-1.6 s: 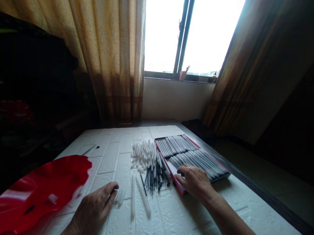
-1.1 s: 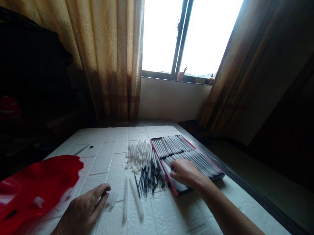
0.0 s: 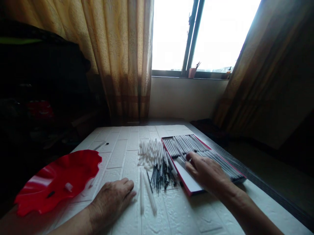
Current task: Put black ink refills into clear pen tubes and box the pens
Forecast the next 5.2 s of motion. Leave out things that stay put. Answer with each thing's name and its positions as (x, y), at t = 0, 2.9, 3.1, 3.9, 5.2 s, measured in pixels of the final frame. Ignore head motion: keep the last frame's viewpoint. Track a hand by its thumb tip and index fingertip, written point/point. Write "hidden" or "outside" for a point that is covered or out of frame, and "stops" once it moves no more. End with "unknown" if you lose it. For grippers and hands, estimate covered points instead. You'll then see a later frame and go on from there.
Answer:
clear pen tube: (183, 161) (145, 181) (143, 180) (142, 181) (142, 183)
right hand: (188, 163)/(186, 163) (161, 174)/(159, 179) (160, 176)/(157, 176) (158, 178)/(156, 179) (155, 179)/(155, 181)

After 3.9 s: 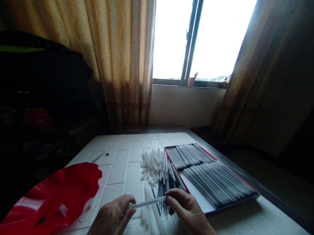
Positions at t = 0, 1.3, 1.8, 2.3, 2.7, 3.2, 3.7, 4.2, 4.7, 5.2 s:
clear pen tube: (149, 202) (149, 204) (148, 206) (147, 201) (147, 203) (148, 206) (146, 200) (131, 191) (132, 192) (146, 206)
black ink refill: hidden hidden hidden hidden hidden hidden (161, 194) (166, 187) (156, 201) (156, 202)
left hand: (133, 212)/(133, 210) (134, 210)/(134, 212) (135, 213)/(133, 215) (133, 209)/(131, 218) (133, 209)/(130, 217) (133, 212)/(131, 218) (131, 207)/(130, 213) (126, 196)/(125, 200) (127, 198)/(126, 199) (133, 214)/(133, 213)
right hand: (167, 197)/(163, 198) (165, 200)/(163, 201) (165, 200)/(163, 201) (167, 203)/(165, 203) (171, 220)/(165, 218) (168, 203)/(166, 209) (177, 189)/(175, 191) (183, 198)/(178, 197) (169, 220)/(167, 226) (171, 205)/(165, 199)

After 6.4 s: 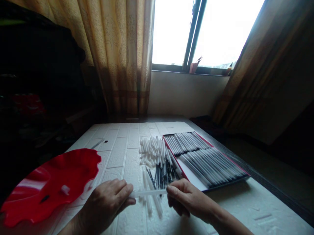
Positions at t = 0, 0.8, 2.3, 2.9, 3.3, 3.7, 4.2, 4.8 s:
clear pen tube: (149, 193) (165, 171) (159, 189) stops
clear pen tube: hidden hidden hidden hidden hidden hidden (189, 170) (165, 167)
left hand: (134, 200)/(131, 195) (124, 184)/(114, 203) (134, 190)/(136, 185) (134, 191)/(136, 187) (133, 191)/(137, 188) (131, 193)/(137, 188) (132, 195)/(137, 190) (131, 191)/(134, 185)
right hand: (165, 185)/(172, 208) (175, 178)/(175, 188) (183, 166)/(184, 172) (201, 173)/(202, 176) (201, 176)/(203, 179) (201, 176)/(202, 180) (197, 175)/(199, 181) (181, 177)/(181, 180)

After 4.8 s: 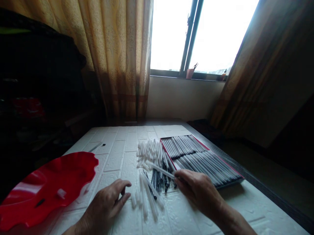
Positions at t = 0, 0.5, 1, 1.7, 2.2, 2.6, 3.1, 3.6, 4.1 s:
clear pen tube: (161, 170) (143, 190) stops
left hand: (128, 194)/(130, 188) (128, 195)/(131, 192) (127, 194)/(130, 190) (128, 195)/(128, 201) (126, 193)/(128, 193) stops
right hand: (177, 179)/(176, 182) (161, 199)/(156, 189) (163, 187)/(162, 196) (164, 188)/(159, 189) (162, 189)/(159, 191) stops

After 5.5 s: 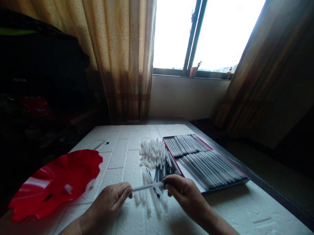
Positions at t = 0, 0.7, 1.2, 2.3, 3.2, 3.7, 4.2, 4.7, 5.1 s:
clear pen tube: (146, 187) (145, 188) (145, 187) (138, 181) (148, 200) (162, 170) (157, 182) (157, 185) (157, 186)
left hand: (131, 188)/(128, 201) (130, 189)/(128, 202) (130, 188)/(129, 200) (129, 187)/(127, 190) (134, 200)/(130, 205) (130, 181)/(126, 192) (133, 188)/(133, 187) (130, 191)/(135, 190) (130, 192)/(137, 188)
right hand: (166, 185)/(163, 187) (167, 190)/(163, 189) (170, 182)/(169, 186) (173, 201)/(171, 203) (166, 200)/(169, 210) (178, 176)/(175, 177) (166, 193)/(161, 190) (163, 200)/(158, 190) (162, 202)/(156, 185)

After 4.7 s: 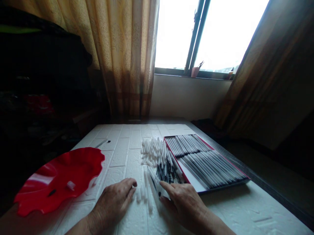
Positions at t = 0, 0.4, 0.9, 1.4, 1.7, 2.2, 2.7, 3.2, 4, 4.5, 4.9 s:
clear pen with black refill: hidden hidden (189, 168) (189, 169) (191, 164) (158, 180) (150, 184) stops
left hand: (132, 189)/(136, 188) (132, 190)/(138, 185) (131, 188)/(137, 185) (131, 191)/(137, 185) (131, 190)/(137, 185) (134, 189)/(136, 175) (133, 188)/(137, 186) (133, 186)/(136, 184) (132, 187)/(134, 184) stops
right hand: (165, 198)/(159, 188) (163, 200)/(158, 183) (192, 169)/(193, 174) (200, 176)/(201, 180) (198, 172)/(198, 174) (173, 182)/(171, 186) (168, 189)/(163, 181) (170, 183)/(169, 189) (170, 186)/(166, 184) (169, 184)/(167, 186) (169, 186)/(165, 183)

